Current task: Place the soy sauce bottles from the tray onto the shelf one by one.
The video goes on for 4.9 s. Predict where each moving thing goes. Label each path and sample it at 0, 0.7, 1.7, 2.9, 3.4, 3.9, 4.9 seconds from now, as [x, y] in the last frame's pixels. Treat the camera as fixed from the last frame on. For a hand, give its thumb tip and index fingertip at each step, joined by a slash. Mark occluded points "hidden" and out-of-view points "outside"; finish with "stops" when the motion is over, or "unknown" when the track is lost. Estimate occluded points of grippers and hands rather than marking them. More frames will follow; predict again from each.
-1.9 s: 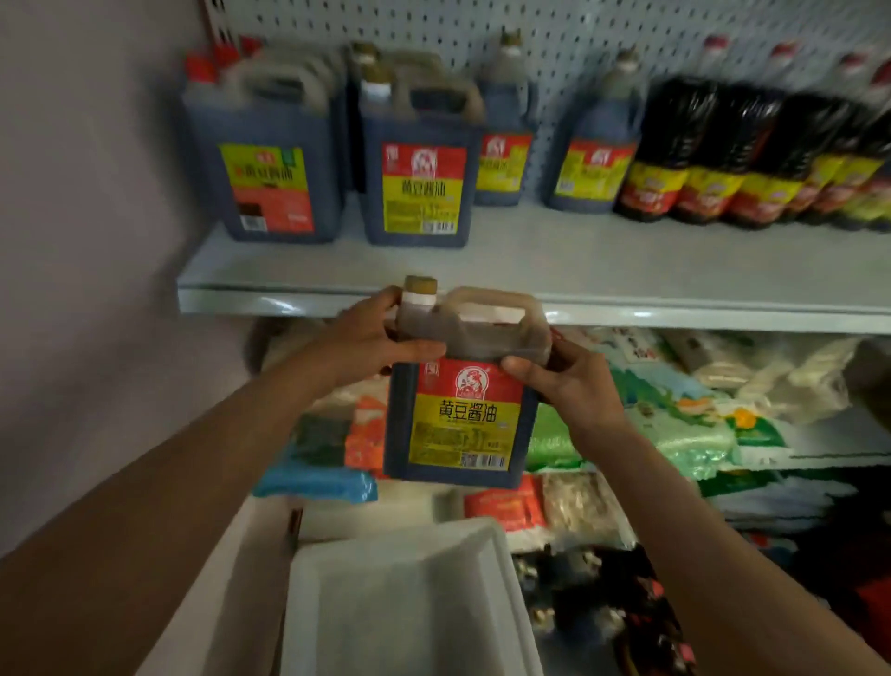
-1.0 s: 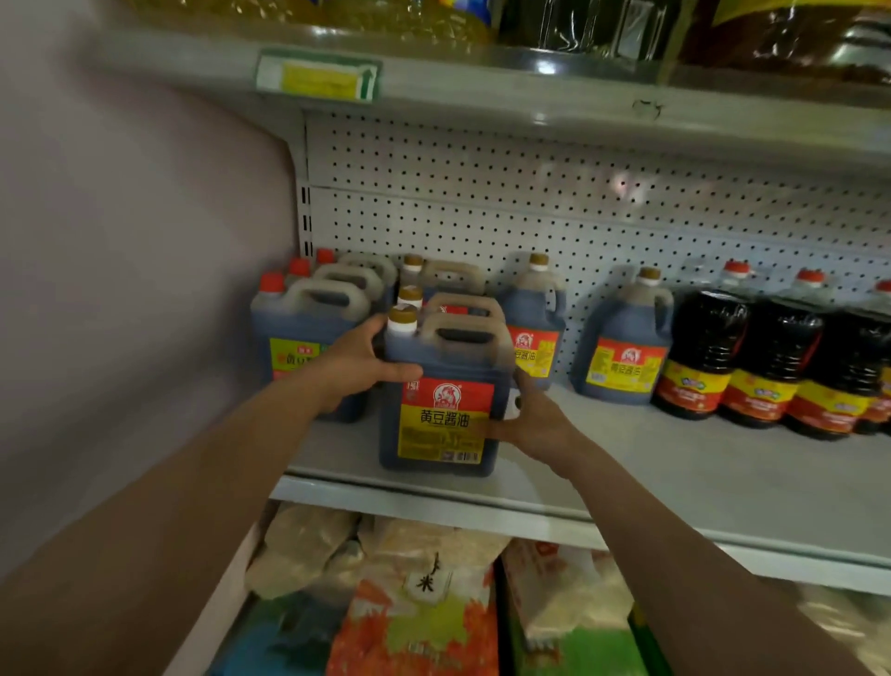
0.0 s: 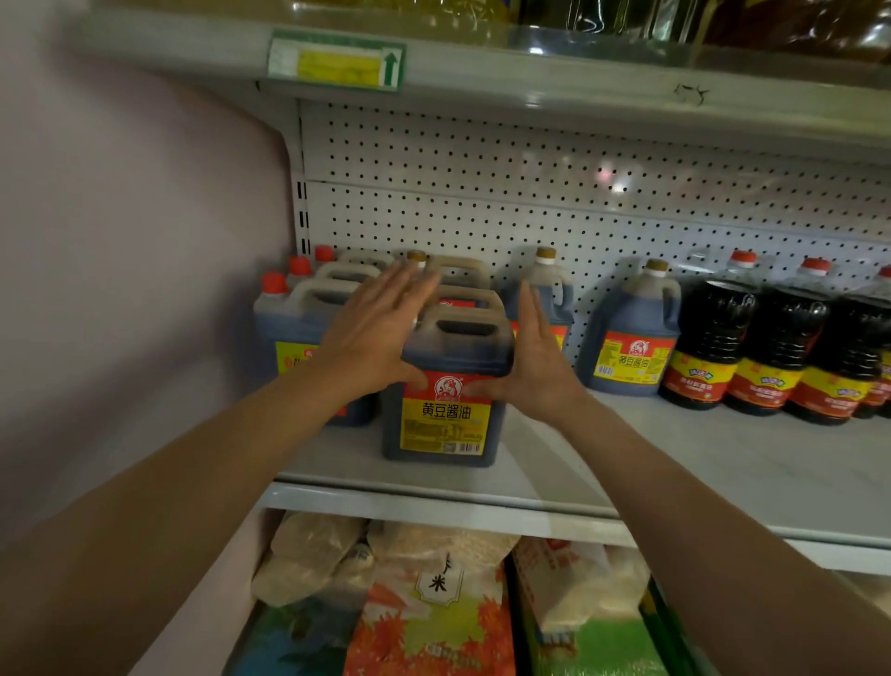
square soy sauce jug with gold cap: [447, 387] [439, 370] [437, 358] stops
square soy sauce jug with gold cap: [459, 307] [449, 301] [447, 293] stops
left hand: [428, 382]/[435, 264] [421, 371]/[441, 280] [423, 355]/[445, 270] [375, 344]/[364, 241] [340, 365]/[361, 279] [330, 331]/[359, 264] outside
right hand: [462, 393]/[524, 288] [456, 377]/[464, 292] [455, 361]/[471, 292] [455, 352]/[485, 266] [435, 362]/[448, 280] [439, 364]/[474, 274] outside

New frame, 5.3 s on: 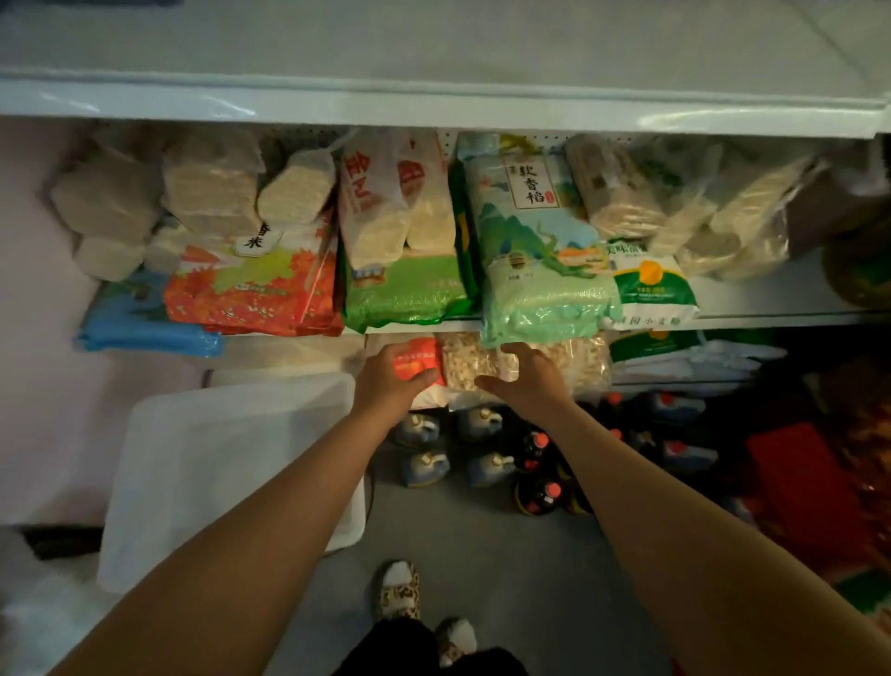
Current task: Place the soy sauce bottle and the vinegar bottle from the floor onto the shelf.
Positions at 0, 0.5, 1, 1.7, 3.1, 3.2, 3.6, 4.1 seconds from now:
rounded soy sauce jug with gold cap: [426, 468] [426, 468] [426, 468] [443, 483] outside outside outside outside
left hand: [438, 372]/[412, 350] [445, 421]/[426, 418] [429, 469]/[408, 461] [441, 461]/[429, 471] outside outside outside outside
right hand: [478, 378]/[504, 350] [474, 415]/[486, 397] [446, 460]/[448, 448] [444, 458]/[450, 466] outside outside outside outside

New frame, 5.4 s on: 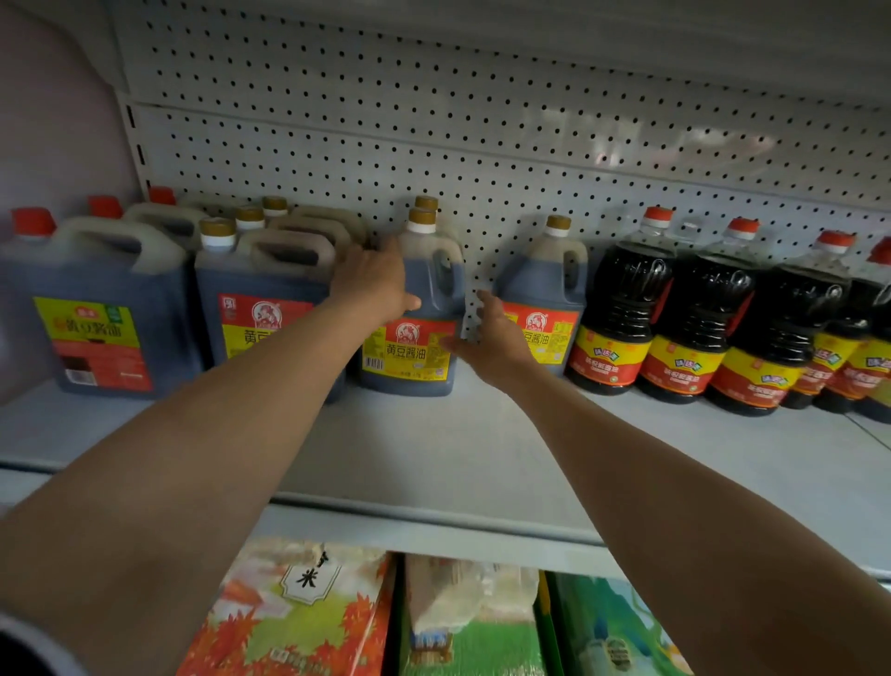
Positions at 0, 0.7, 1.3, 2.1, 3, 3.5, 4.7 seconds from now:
rounded soy sauce jug with gold cap: [414, 309] [437, 265] stops
rounded soy sauce jug with gold cap: outside outside outside outside outside outside [426, 388]
left hand: [421, 302]/[389, 250] [533, 577]/[496, 513] outside outside outside outside [425, 410]/[421, 272]
right hand: [447, 342]/[477, 297] [611, 589]/[615, 504] outside outside outside outside [445, 425]/[481, 349]

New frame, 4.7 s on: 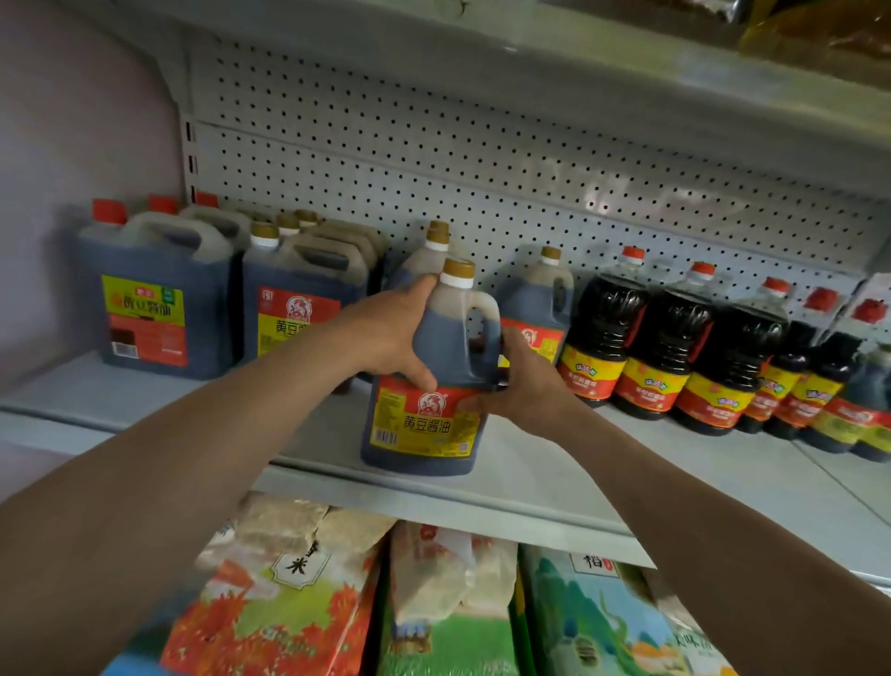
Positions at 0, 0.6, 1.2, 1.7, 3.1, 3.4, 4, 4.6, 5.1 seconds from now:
rounded soy sauce jug with gold cap: [433, 379] [416, 343] [412, 342] [424, 348] [407, 338] stops
small rounded soy sauce jug with gold cap: [535, 314] [535, 314] [535, 314] [535, 314] [513, 318] [509, 316] stops
dark bottle with red cap and handle: [604, 332] [604, 332] [604, 332] [604, 332] [604, 332] [604, 332] [601, 328] [589, 325] [586, 327]
left hand: [436, 390]/[440, 279] [406, 355]/[409, 266] [407, 351]/[401, 270] [498, 341]/[480, 245] [537, 283]/[521, 259] [531, 283]/[515, 261] [622, 332]/[598, 294] [608, 328]/[578, 290] [610, 334]/[573, 305]
right hand: [450, 406]/[482, 349] [428, 367]/[461, 320] [440, 369]/[471, 329] [570, 386]/[584, 394] [535, 330]/[544, 323] [536, 328]/[536, 324] [602, 369]/[625, 355] [616, 363]/[627, 361] [640, 371]/[688, 366]

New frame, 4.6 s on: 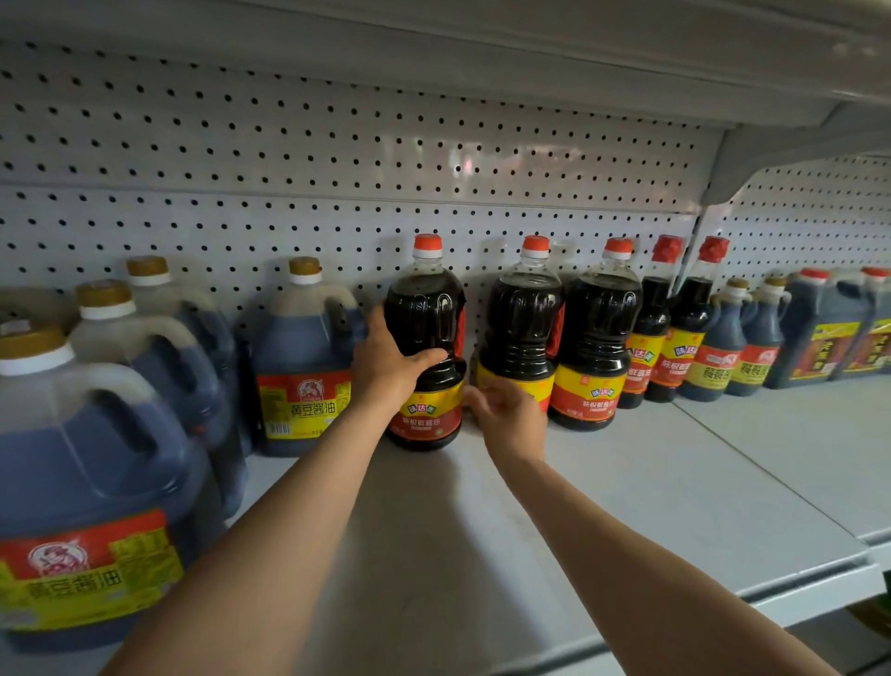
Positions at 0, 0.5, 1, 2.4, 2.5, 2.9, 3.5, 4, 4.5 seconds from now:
left hand: [442, 349]/[395, 305] [449, 354]/[399, 324] [446, 354]/[399, 324] [467, 407]/[409, 371] [476, 447]/[408, 414] outside outside outside outside
right hand: [465, 389]/[481, 379] [499, 387]/[553, 362] [490, 387]/[542, 358] [597, 406]/[641, 391] [604, 430]/[639, 410] outside/[684, 604] outside outside outside

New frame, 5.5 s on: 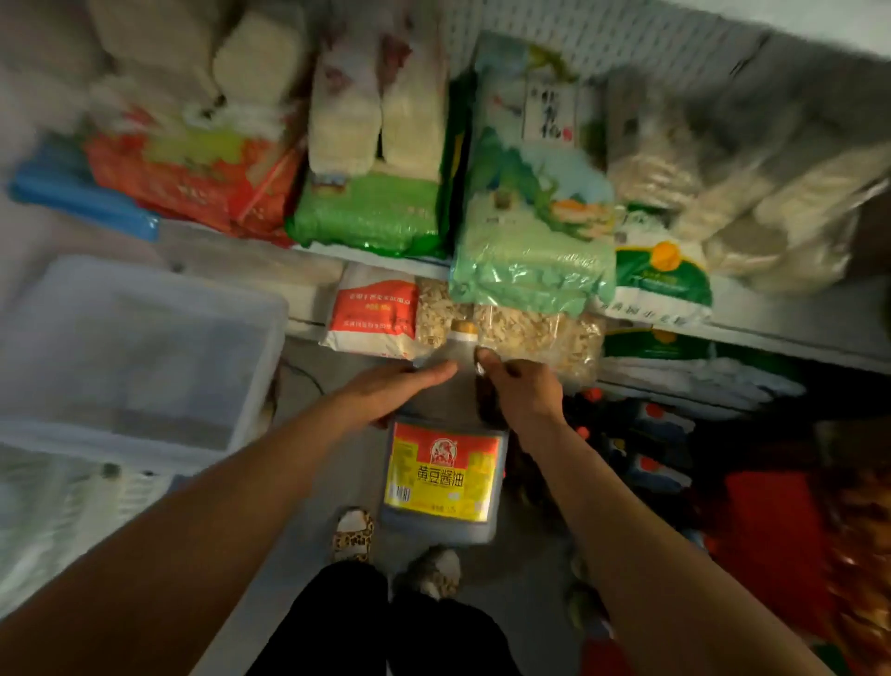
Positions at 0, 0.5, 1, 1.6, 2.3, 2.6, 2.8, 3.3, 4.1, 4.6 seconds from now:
small rounded soy sauce jug with gold cap: [447, 449] outside outside outside outside outside hidden hidden hidden hidden
small rounded soy sauce jug with gold cap: [447, 382] [447, 382] [447, 382] [447, 382] [447, 382] [447, 382] [447, 382] [447, 382] [435, 407] [427, 448]
right hand: [479, 344]/[484, 386] outside outside outside [565, 18]/outside [520, 259]/[529, 228] [499, 346]/[511, 335] [453, 385]/[463, 381] [439, 391]/[448, 396] [436, 391]/[444, 410]

